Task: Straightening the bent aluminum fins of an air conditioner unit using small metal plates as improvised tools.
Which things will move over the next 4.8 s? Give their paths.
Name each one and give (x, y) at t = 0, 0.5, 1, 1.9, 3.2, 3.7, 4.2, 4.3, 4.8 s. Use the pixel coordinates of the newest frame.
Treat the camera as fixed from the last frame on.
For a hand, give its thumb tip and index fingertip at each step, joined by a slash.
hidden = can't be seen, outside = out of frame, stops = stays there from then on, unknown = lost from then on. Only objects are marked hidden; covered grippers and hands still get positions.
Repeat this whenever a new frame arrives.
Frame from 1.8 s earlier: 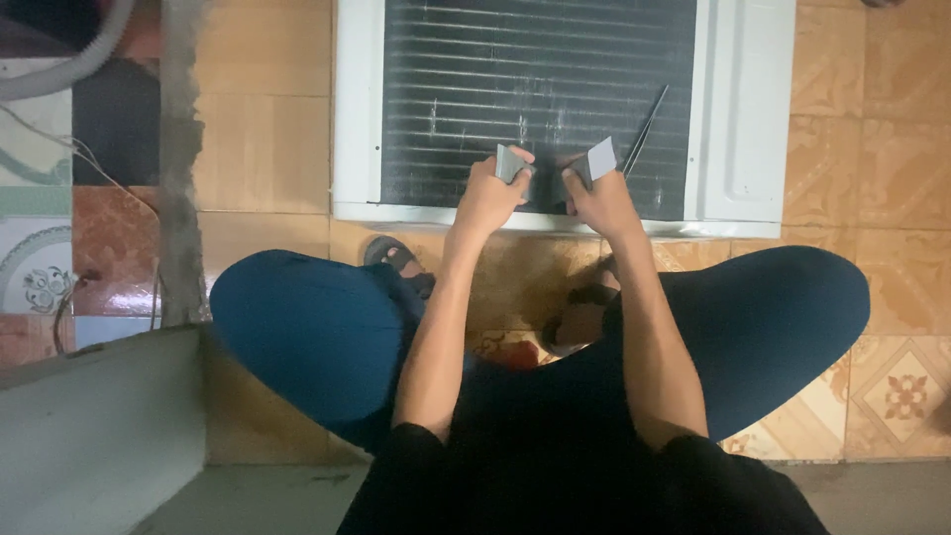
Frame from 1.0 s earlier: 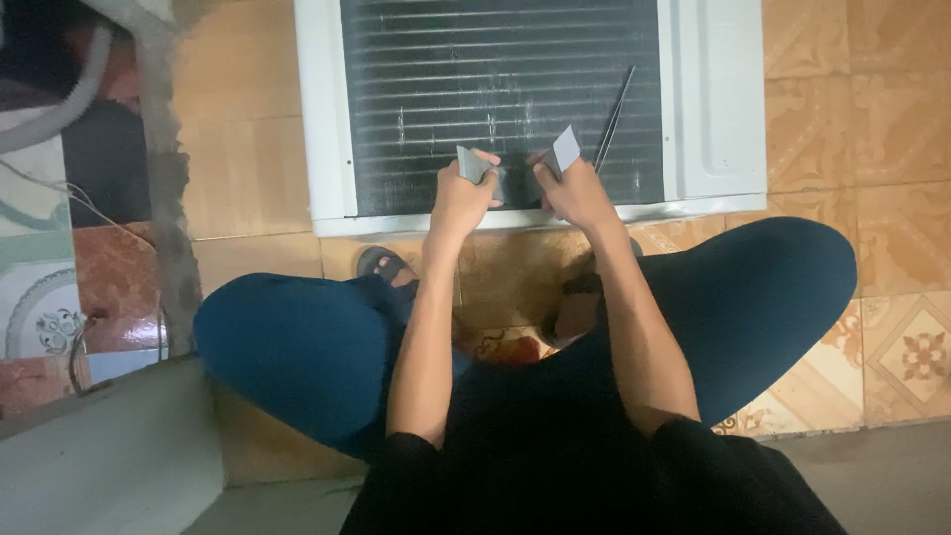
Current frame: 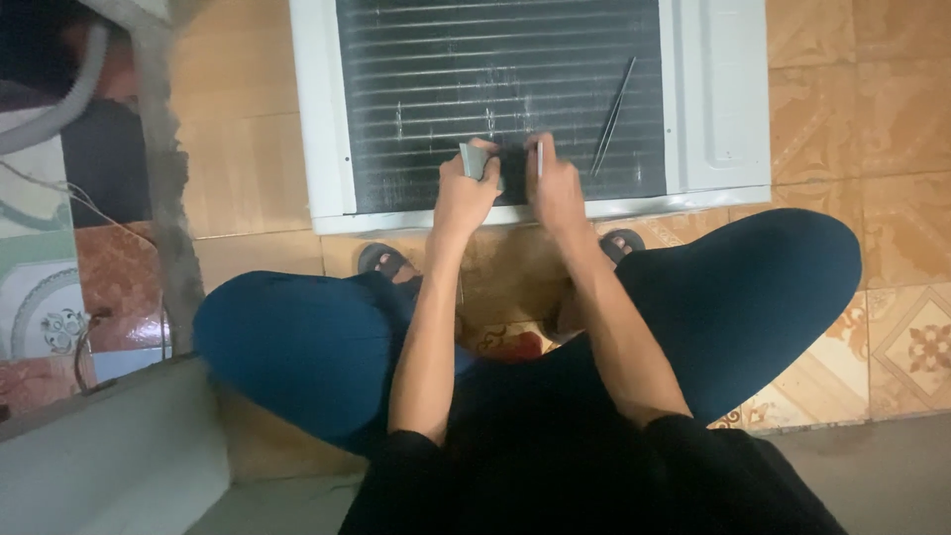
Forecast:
gray metal plate with pale bent end: (536, 163) (560, 155) (559, 158) (554, 155) (561, 139) stops
right hand: (532, 155)/(528, 147) (548, 142)/(539, 132) (543, 154)/(536, 158) (542, 155)/(541, 148) (548, 127)/(545, 146) (547, 136)/(539, 142) (548, 130)/(540, 143) (543, 137)/(541, 155) (543, 137)/(544, 157)

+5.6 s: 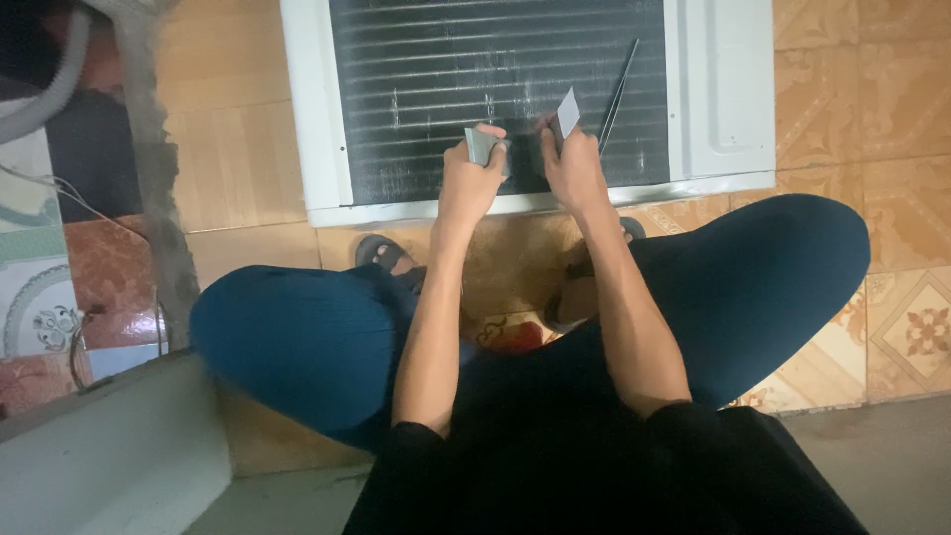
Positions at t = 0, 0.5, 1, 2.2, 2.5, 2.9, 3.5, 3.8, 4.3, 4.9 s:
gray metal plate with pale bent end: (559, 128) (553, 137) (554, 105) (548, 99) (568, 81) (567, 95) (564, 96) (554, 97) (546, 83) (541, 68)
right hand: (545, 118)/(545, 143) (542, 136)/(538, 132) (541, 111)/(538, 117) (539, 102)/(535, 86) (563, 82)/(557, 67) (554, 101)/(548, 91) (550, 103)/(542, 96) (544, 103)/(537, 94) (537, 85)/(533, 76) (533, 70)/(532, 61)

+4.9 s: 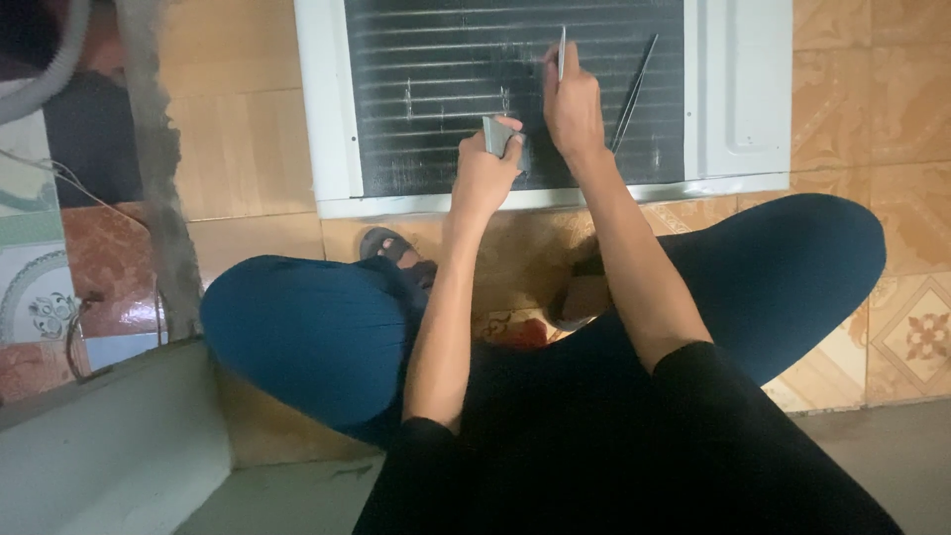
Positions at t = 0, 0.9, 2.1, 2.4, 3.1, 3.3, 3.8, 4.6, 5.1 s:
gray-green metal plate: (501, 140) (494, 100) (518, 43) (524, 27) (535, 46) (532, 55) (529, 65) (505, 35) (492, 55)
gray metal plate with pale bent end: (559, 65) outside (621, 44) (607, 45) (580, 57) (585, 59) (595, 98) (611, 69) (570, 90)
left hand: (515, 143)/(521, 130) (508, 96)/(512, 81) (527, 48)/(532, 46) (531, 38)/(534, 41) (534, 47)/(526, 60) (532, 69)/(531, 58) (530, 71)/(536, 56) (519, 42)/(526, 35) (500, 68)/(503, 62)
right hand: (551, 68)/(550, 58) outside (604, 49)/(601, 37) (591, 64)/(587, 42) (582, 82)/(574, 65) (584, 89)/(575, 73) (590, 127)/(576, 111) (594, 82)/(589, 57) (553, 105)/(547, 86)

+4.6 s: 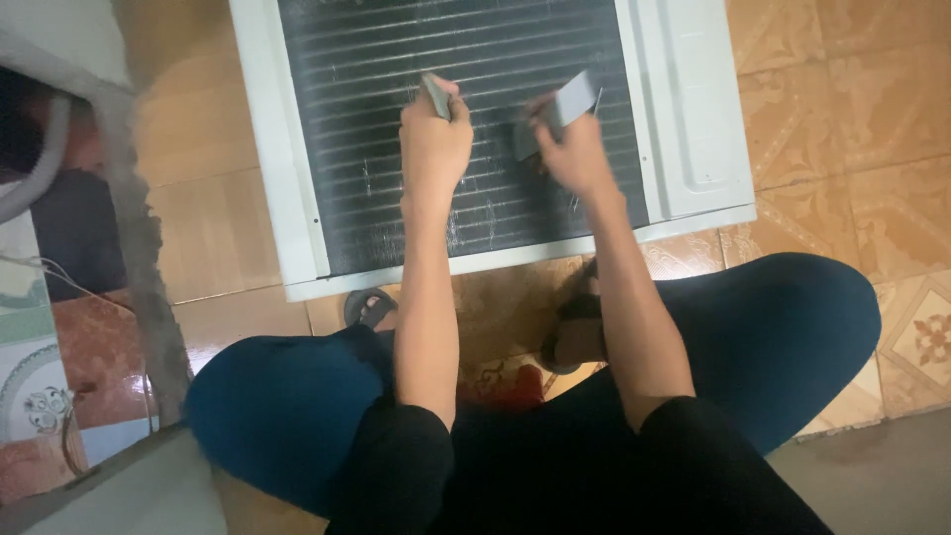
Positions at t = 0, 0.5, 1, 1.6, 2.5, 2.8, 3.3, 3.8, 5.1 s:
gray-green metal plate: (440, 101) (437, 116) (438, 120) (435, 116) (413, 121) (420, 65) (295, 53) (340, 74) (376, 59)
gray metal plate with pale bent end: (554, 114) (515, 140) (493, 140) (490, 131) (515, 114) (502, 123) stops
left hand: (455, 105)/(460, 97) (445, 127)/(449, 121) (446, 134)/(448, 122) (442, 133)/(447, 121) (423, 124)/(415, 94) (443, 65)/(445, 65) (307, 52)/(309, 38) (353, 74)/(360, 68) (387, 54)/(390, 58)
right hand: (541, 128)/(531, 106) (501, 155)/(493, 139) (483, 158)/(472, 144) (481, 145)/(473, 138) (498, 126)/(498, 103) (492, 135)/(487, 115) (492, 115)/(482, 120) (491, 114)/(479, 122) (492, 108)/(478, 118)

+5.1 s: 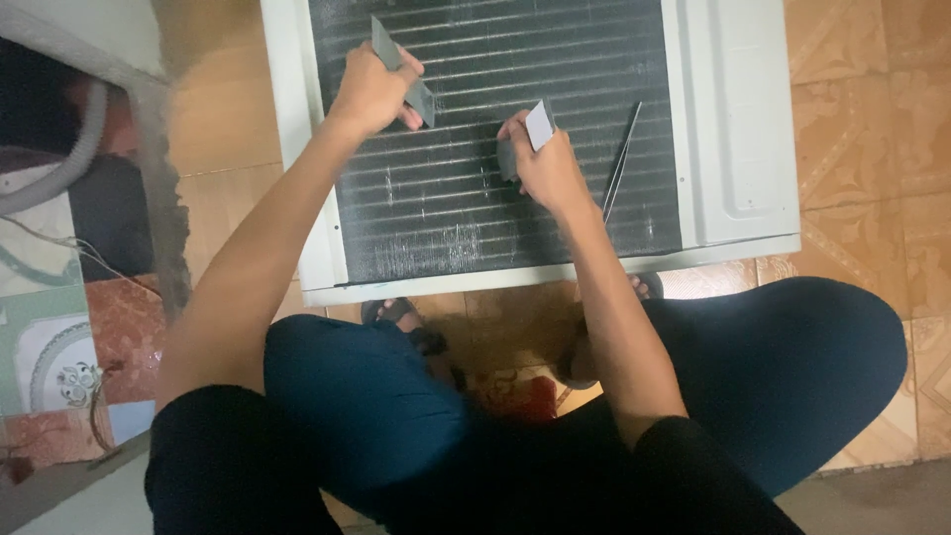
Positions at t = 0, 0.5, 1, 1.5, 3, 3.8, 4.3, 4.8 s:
gray-green metal plate: (401, 71) (404, 79) (403, 79) (409, 75) (402, 19) (415, 77) (420, 69) (424, 63)
gray metal plate with pale bent end: (528, 138) (528, 136) (529, 137) (527, 135) (523, 143) (481, 75) (461, 40) (469, 45)
left hand: (413, 67)/(416, 70) (413, 79)/(418, 85) (413, 78)/(419, 83) (415, 72)/(419, 75) outside (425, 87)/(432, 81) (430, 85)/(435, 76) (428, 86)/(423, 49)
right hand: (516, 128)/(502, 137) (516, 127)/(503, 137) (515, 126)/(502, 137) (517, 124)/(502, 135) (512, 133)/(500, 140) (471, 73)/(467, 79) (460, 36)/(449, 32) (443, 17)/(435, 13)

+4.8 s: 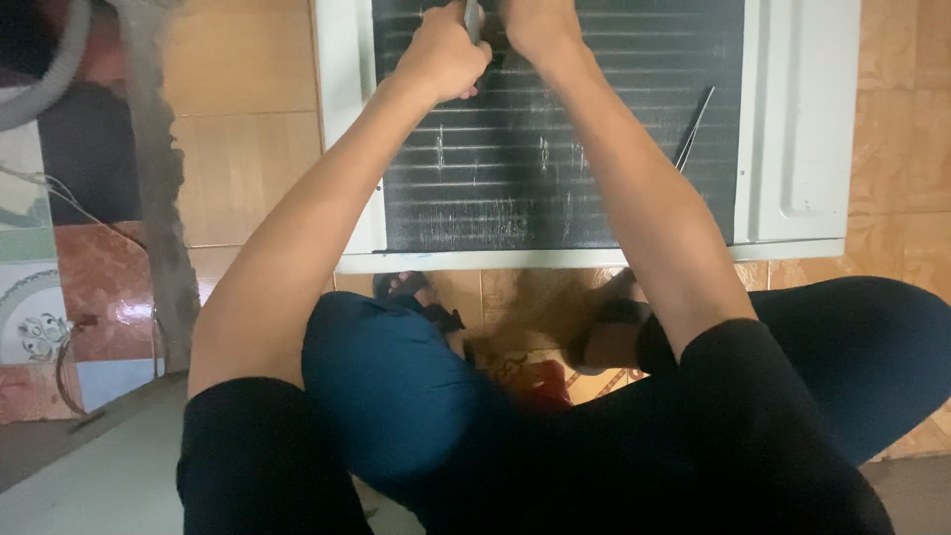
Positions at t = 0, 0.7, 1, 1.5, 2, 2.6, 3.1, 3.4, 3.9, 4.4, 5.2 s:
gray-green metal plate: (474, 24) (476, 35) (479, 33) (482, 31) (483, 36) (482, 46) (481, 44) (478, 40) (474, 81) (472, 99) (470, 95)
gray metal plate with pale bent end: (533, 10) (550, 20) (553, 23) (542, 29) (534, 21) (595, 21) (606, 76) (598, 81) (576, 95) (557, 112) (547, 108)
left hand: (475, 50)/(473, 8) (481, 49)/(491, 45) (484, 46)/(493, 43) (485, 48)/(490, 38) (488, 48)/(495, 45) (485, 53)/(496, 52) (493, 51)/(498, 52) (483, 58)/(499, 46) (482, 98)/(501, 88) (484, 112)/(501, 102) (486, 111)/(499, 99)
right hand: outside outside outside (534, 12)/(529, 4) (547, 13)/outside (600, 14)/(599, 1) (594, 66)/(586, 71) (583, 79)/(578, 75) (558, 83)/(548, 84) (546, 103)/(536, 117) (539, 103)/(525, 113)

